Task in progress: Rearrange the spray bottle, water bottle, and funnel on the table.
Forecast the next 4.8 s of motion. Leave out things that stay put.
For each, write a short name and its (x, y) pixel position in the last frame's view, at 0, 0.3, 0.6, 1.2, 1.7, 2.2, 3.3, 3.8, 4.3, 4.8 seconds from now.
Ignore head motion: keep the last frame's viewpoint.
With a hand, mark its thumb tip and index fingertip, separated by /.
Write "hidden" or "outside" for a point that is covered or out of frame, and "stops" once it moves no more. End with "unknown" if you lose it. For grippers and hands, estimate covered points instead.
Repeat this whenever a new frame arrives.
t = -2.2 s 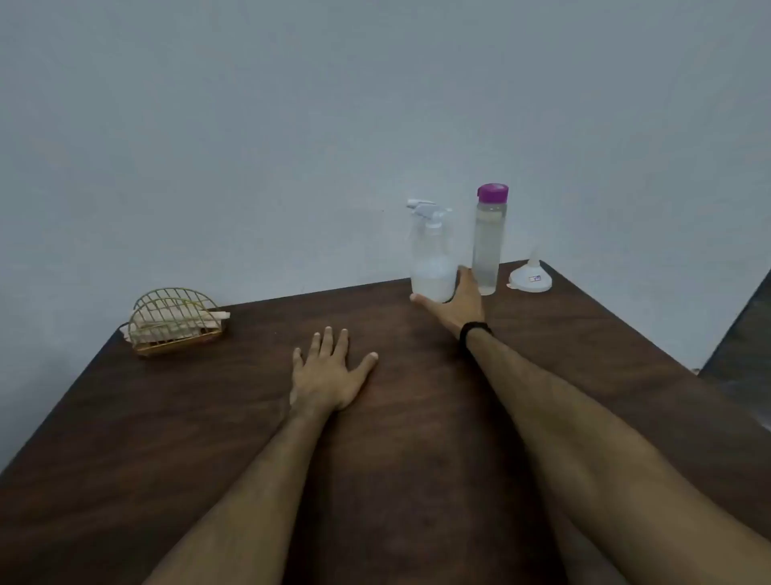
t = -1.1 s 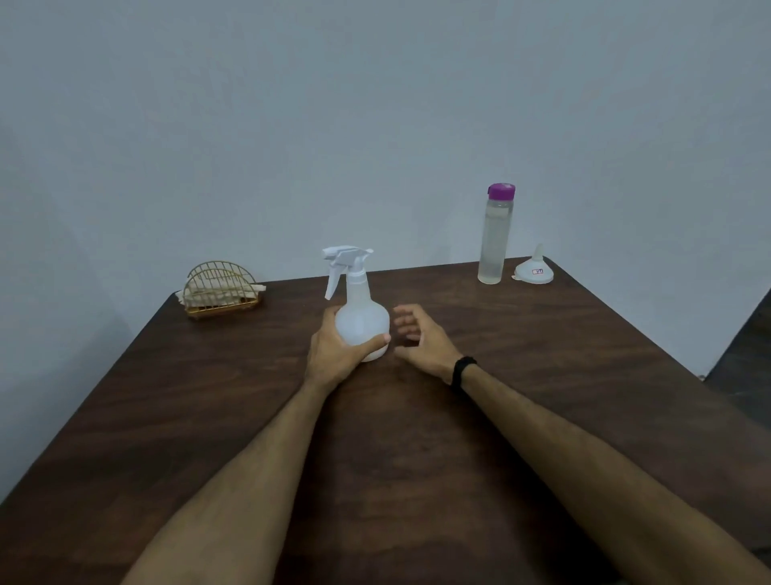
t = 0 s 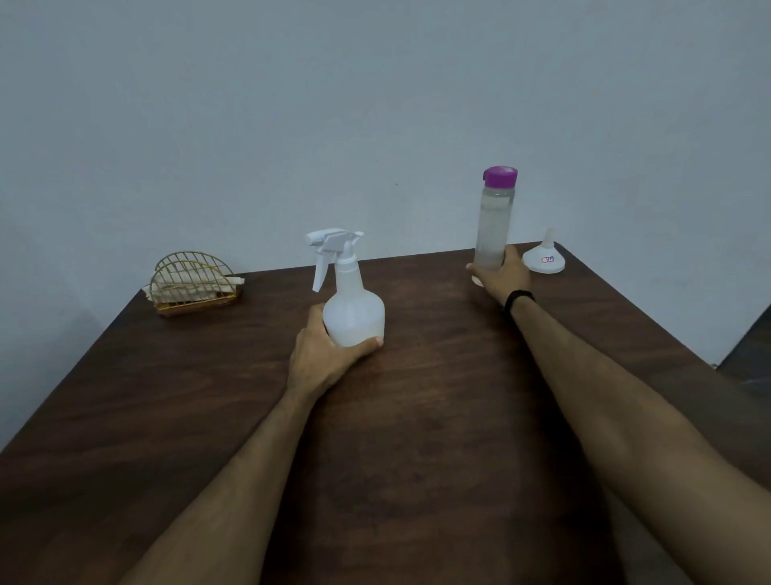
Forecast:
white spray bottle body: (354, 314) (354, 315) (355, 316) (355, 314) (352, 330) (348, 335) stops
white trigger spray nozzle with tube: (335, 244) (336, 243) (340, 243) (340, 243) (331, 260) stops
clear water bottle: (493, 232) (482, 256) (468, 289) (465, 294) stops
purple bottle cap: (500, 177) (488, 197) (474, 223) stops
white plastic funnel: (545, 257) (545, 257) (545, 257) (545, 257) (545, 257) (545, 257) (534, 274) (534, 341) (539, 352) (539, 352)
left hand: (380, 340)/(332, 307) (380, 343)/(333, 309) (377, 349)/(328, 311) (385, 316)/(330, 286) (380, 343)/(335, 306) (499, 456)/(475, 377) (574, 380)/(545, 334) (533, 410)/(520, 367) (409, 391)/(400, 391) (340, 294)/(305, 267)
right hand: (468, 267)/(494, 255) (454, 296)/(482, 282) (438, 330)/(470, 308) (434, 324)/(489, 304) (444, 320)/(482, 317) (503, 312)/(529, 300) (512, 287)/(542, 263) (511, 359)/(536, 326) (448, 405)/(455, 363) (318, 357)/(357, 295)

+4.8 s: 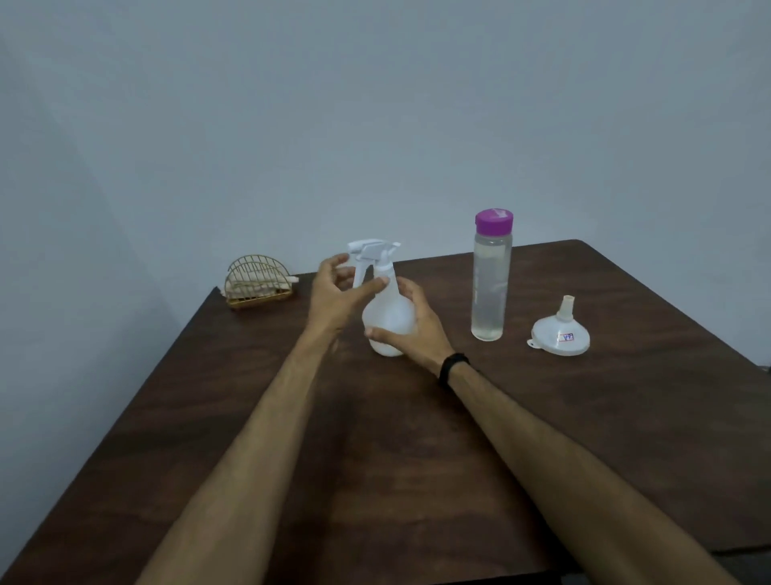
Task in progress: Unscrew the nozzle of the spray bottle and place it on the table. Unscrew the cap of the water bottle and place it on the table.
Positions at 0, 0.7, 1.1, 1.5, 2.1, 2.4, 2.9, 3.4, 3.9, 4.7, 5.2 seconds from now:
white spray bottle body: (388, 316) (392, 317) (387, 321) (389, 321) (391, 319) (387, 320) (387, 319) (386, 318) (386, 319) (413, 314) (413, 314)
white trigger spray nozzle with tube: (373, 252) (376, 253) (374, 254) (379, 255) (370, 254) (351, 219) (193, 116) (299, 324) (337, 350) (229, 379) (229, 379)
white plastic funnel: (560, 333) (560, 333) (560, 333) (560, 333) (560, 333) (560, 333) (560, 333) (560, 333) (560, 333) (560, 333) (540, 335)
left hand: (385, 277)/(355, 259) (389, 266)/(387, 279) (355, 270)/(372, 274) (393, 275)/(382, 271) (388, 269)/(382, 262) (366, 236)/(372, 238) (226, 138)/(250, 155) (303, 336)/(297, 351) (326, 349)/(310, 344) (425, 292)/(379, 265) (409, 314)/(367, 295)
right hand: (367, 331)/(396, 283) (369, 337)/(391, 294) (371, 345)/(389, 299) (370, 344)/(389, 298) (370, 346)/(389, 296) (372, 344)/(389, 295) (371, 346)/(391, 293) (373, 345)/(391, 297) (370, 346)/(392, 295) (518, 325)/(536, 305) (514, 338)/(534, 321)

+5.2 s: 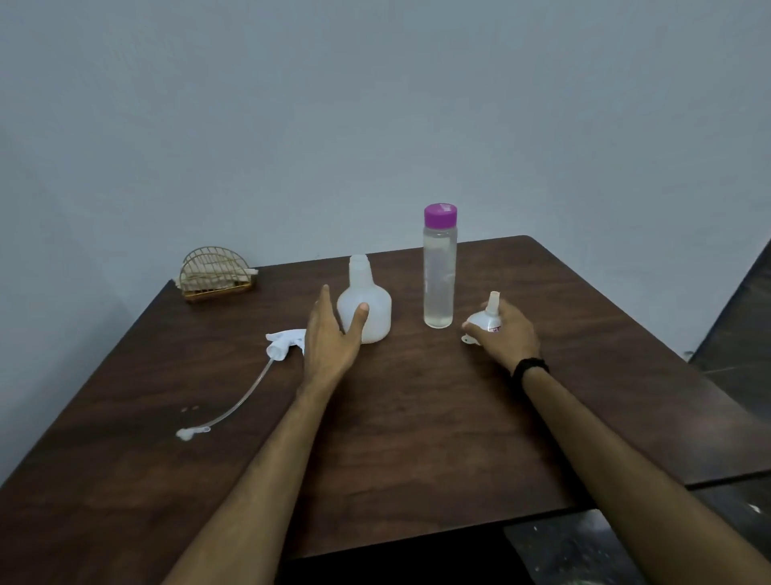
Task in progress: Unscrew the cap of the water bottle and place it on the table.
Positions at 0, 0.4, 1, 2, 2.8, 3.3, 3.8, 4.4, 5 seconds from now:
purple bottle cap: (440, 216) (440, 216) (440, 216) (440, 216) (447, 216) (450, 216) (450, 217) (448, 215) (324, 229)
white plastic funnel: (484, 322) (403, 367) (266, 356) (271, 352) stops
left hand: (363, 304)/(324, 286) (321, 345)/(309, 328) (248, 345)/(232, 339) (396, 279)/(357, 250) (472, 225)/(431, 216) (462, 223)/(448, 186) (461, 237)/(473, 181) (455, 223)/(454, 208) (346, 222)/(322, 231)
right hand: (463, 326)/(481, 311) (383, 380)/(399, 346) (249, 365)/(269, 325) (418, 284)/(469, 263) (420, 299)/(447, 279) stops

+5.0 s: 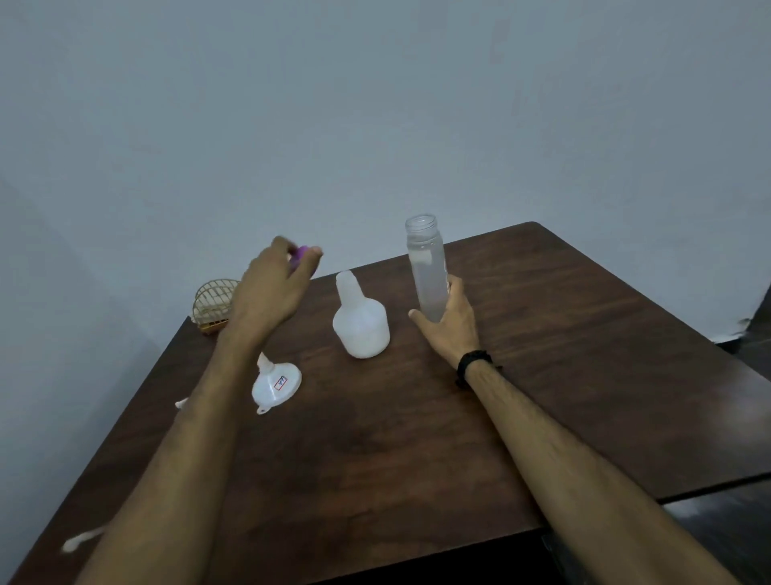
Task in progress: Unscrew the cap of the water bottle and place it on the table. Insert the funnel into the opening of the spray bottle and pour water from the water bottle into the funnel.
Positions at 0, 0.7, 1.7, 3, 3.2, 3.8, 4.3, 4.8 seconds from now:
purple bottle cap: (298, 256) (249, 405) hidden (223, 424) stops
white plastic funnel: (276, 382) (276, 382) (284, 392) (285, 302) (280, 263) (318, 239) (328, 256) (325, 267)
left hand: (317, 245)/(300, 256) (260, 406)/(236, 398) (250, 409)/(251, 395) (318, 316)/(318, 311) (308, 277)/(310, 283) (342, 257)/(339, 256) (349, 274)/(349, 275) (345, 283)/(348, 286)
right hand: (410, 312)/(442, 279) (369, 373)/(376, 353) (272, 417)/(285, 372) (351, 312)/(355, 312) (344, 331)/(378, 285) (346, 340)/(363, 295) (342, 343)/(360, 297) (342, 357)/(364, 307)

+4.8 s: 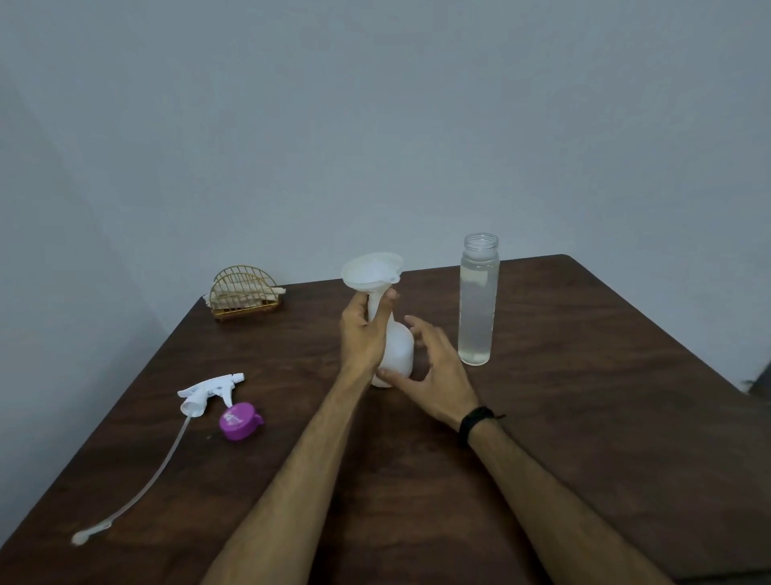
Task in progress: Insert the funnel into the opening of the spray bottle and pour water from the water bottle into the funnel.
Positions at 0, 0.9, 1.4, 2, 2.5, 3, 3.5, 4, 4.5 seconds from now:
clear water bottle: (477, 302) (468, 289) (442, 259) (457, 258) (462, 255) (466, 252) (470, 252) (473, 252) (476, 247)
white plastic funnel: (372, 273) (386, 276) stops
right hand: (379, 369)/(405, 320) (441, 291)/(465, 265) (444, 283)/(439, 248) (453, 271)/(439, 236) (451, 262)/(439, 231) (457, 264)/(439, 231) (458, 264)/(438, 233) (465, 262)/(439, 233) (465, 258)/(438, 227)

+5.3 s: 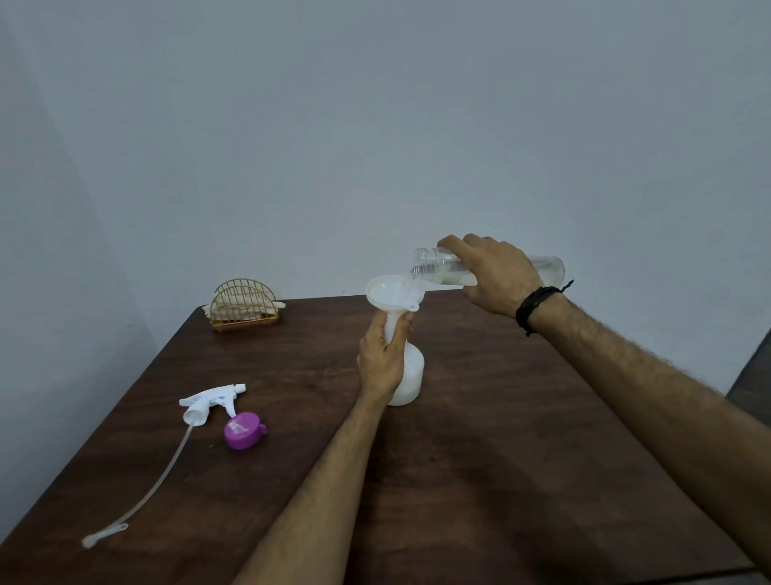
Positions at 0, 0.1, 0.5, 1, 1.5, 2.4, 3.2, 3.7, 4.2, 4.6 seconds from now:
clear water bottle: (481, 269) (481, 269) (480, 268) (481, 266) (483, 264) (482, 262) (483, 259) (484, 255) stops
right hand: (471, 277)/(446, 245) (471, 277)/(445, 245) (474, 276)/(443, 245) (475, 275)/(444, 244) (477, 272)/(444, 243) (476, 272)/(444, 242) (479, 267)/(443, 241) (479, 265)/(444, 241) (479, 261)/(443, 241) (482, 258)/(441, 240)

